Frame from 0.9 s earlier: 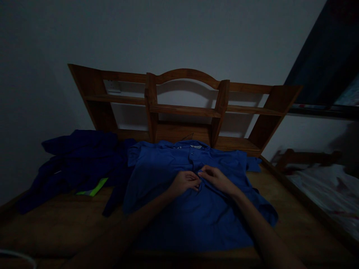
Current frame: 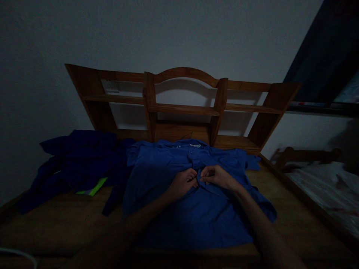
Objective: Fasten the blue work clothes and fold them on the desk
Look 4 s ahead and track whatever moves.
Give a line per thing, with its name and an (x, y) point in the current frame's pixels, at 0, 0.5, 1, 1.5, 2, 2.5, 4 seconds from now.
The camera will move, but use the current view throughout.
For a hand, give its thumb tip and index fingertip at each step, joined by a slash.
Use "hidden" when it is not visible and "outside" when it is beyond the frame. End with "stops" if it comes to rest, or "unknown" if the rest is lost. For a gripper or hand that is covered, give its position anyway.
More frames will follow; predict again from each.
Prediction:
left hand: (196, 180)/(198, 178) (199, 175)/(196, 179) (198, 177)/(194, 178) (196, 178)/(195, 180) (196, 179)/(192, 179) (196, 178)/(193, 171) (193, 176)/(195, 171)
right hand: (201, 181)/(201, 178) (199, 183)/(200, 179) (199, 178)/(198, 178) (198, 180)/(198, 179) (198, 179)/(198, 177) (199, 175)/(199, 175) (214, 163)/(213, 166)

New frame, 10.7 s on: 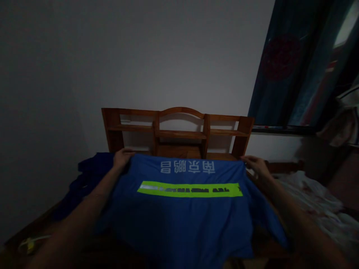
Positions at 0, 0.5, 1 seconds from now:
lighter blue work shirt with reflective stripe: (188, 209) (184, 214) (182, 219)
left hand: (135, 153)/(131, 151) (185, 179)/(183, 172) (182, 188)/(181, 179)
right hand: (243, 158)/(243, 158) (251, 203)/(249, 200) unknown

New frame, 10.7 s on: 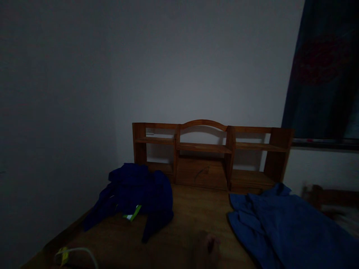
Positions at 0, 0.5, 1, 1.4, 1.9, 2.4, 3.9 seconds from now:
dark blue work jacket: (137, 196) (137, 196) (137, 196) (137, 196) (137, 196) (140, 195) (209, 231)
left hand: (215, 240)/(219, 246) (214, 241)/(219, 247) (216, 241)/(221, 244) (217, 241)/(222, 248) (170, 188)/(171, 181) (137, 177)/(131, 179) (212, 200)/(217, 200)

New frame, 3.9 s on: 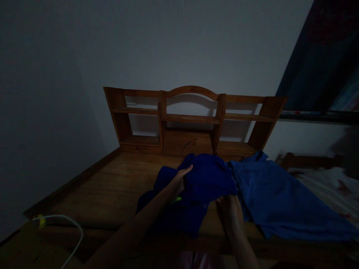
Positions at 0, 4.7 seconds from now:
dark blue work jacket: (191, 191) (191, 71)
left hand: (193, 165)/(199, 166) (177, 140)/(178, 136)

